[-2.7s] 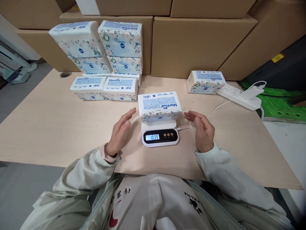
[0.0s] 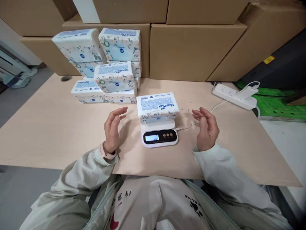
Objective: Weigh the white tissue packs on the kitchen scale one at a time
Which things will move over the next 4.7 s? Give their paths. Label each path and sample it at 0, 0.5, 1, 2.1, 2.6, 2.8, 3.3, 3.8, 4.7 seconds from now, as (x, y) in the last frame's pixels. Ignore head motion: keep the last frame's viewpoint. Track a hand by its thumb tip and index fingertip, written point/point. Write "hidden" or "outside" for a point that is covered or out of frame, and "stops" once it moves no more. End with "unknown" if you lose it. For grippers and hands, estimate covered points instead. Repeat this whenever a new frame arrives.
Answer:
white floral tissue pack: (115, 77) (115, 77) (115, 77) (115, 77) (115, 77) (115, 77) (121, 80) (160, 109) (160, 110)
white floral tissue pack: (158, 107) (158, 107) (158, 107) (58, 88) (77, 78) stops
left hand: (119, 114)/(125, 110) (122, 116)/(129, 113) (123, 117)/(130, 114) (34, 99)/(27, 84) (57, 78)/(60, 77) (58, 83)/(51, 76) (103, 99)/(104, 88) (139, 130)/(141, 114) (125, 119)/(125, 124)
right hand: (202, 119)/(199, 110) (199, 118)/(196, 116) (198, 118)/(196, 116) (64, 104)/(74, 69) (88, 108)/(84, 91) (118, 77)/(115, 75) (136, 73)/(136, 69) (181, 114)/(177, 102) (196, 113)/(186, 115)

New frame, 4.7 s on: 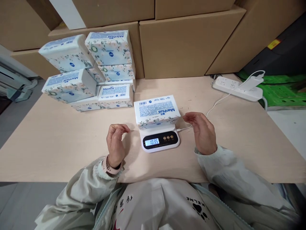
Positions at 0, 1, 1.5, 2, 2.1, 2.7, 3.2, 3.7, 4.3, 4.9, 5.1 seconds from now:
white floral tissue pack: (157, 112) (163, 110) (206, 86) (204, 76) (203, 77) (199, 80) stops
white floral tissue pack: (116, 95) (116, 95) (116, 95) (116, 95) (116, 95) (120, 101) (114, 96) (155, 111) stops
left hand: (121, 126)/(122, 131) (147, 113)/(154, 110) unknown
right hand: (195, 113)/(185, 116) (185, 108)/(182, 97) (205, 87)/(214, 80) (209, 82)/(214, 70) (206, 81)/(207, 71) (144, 94)/(141, 96) (122, 87)/(120, 83) (175, 118)/(169, 99) (192, 114)/(181, 109) (191, 115)/(181, 115) (192, 115)/(181, 115)

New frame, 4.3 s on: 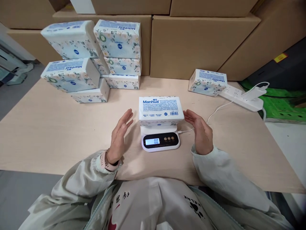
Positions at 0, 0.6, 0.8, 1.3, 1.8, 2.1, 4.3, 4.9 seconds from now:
white floral tissue pack: (71, 75) (71, 75) (71, 75) (71, 75) (71, 75) (71, 75) (71, 76) (159, 108)
left hand: (124, 123)/(130, 110) (121, 120)/(131, 116) (120, 120)/(131, 116) (121, 120)/(131, 118) (120, 120)/(131, 118) (120, 120)/(131, 117) outside/(52, 70) (136, 128)/(143, 101)
right hand: (197, 117)/(186, 111) (197, 118)/(184, 117) (197, 118)/(185, 117) (195, 119)/(183, 118) (190, 121)/(183, 119) (189, 122)/(183, 120) unknown

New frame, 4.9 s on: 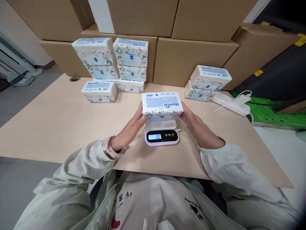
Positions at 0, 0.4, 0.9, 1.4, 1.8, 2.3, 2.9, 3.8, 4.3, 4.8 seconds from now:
white floral tissue pack: (162, 106) (161, 109) (161, 109) (161, 109) (161, 109) (161, 109) (161, 109) (161, 109) (196, 82) (235, 59)
left hand: (146, 117)/(150, 98) (129, 114)/(131, 101) (125, 115)/(129, 102) (127, 112)/(135, 113) (129, 112)/(136, 113) (129, 112)/(137, 113) (131, 113)/(138, 112) (137, 119)/(140, 107) (177, 101)/(179, 80) (218, 67)/(212, 52)
right hand: (186, 108)/(174, 97) (198, 116)/(188, 108) (199, 116)/(187, 112) (198, 116)/(186, 114) (198, 116)/(185, 114) (194, 118)/(182, 113) (190, 119)/(181, 112) (185, 121)/(182, 108) (198, 108)/(212, 85) (235, 68)/(235, 56)

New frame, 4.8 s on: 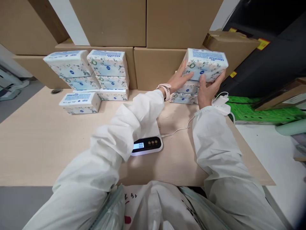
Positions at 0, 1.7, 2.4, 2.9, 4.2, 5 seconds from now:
white floral tissue pack: (205, 65) (201, 69) stops
white floral tissue pack: (80, 102) (103, 100) (143, 117) (143, 117) (143, 117) (187, 105)
left hand: (193, 73)/(187, 58) (87, 108)/(94, 105) (113, 121)/(114, 115) (115, 123)/(117, 119) (115, 121)/(118, 117) (177, 106)/(177, 104)

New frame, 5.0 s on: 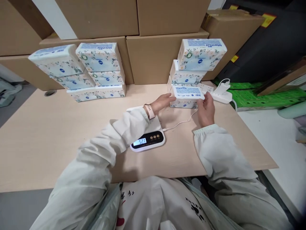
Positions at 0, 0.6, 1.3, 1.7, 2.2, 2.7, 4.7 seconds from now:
white floral tissue pack: (187, 96) (178, 98) stops
white floral tissue pack: (99, 57) (116, 80) (139, 110) (141, 110) (141, 110) (141, 110) (198, 84)

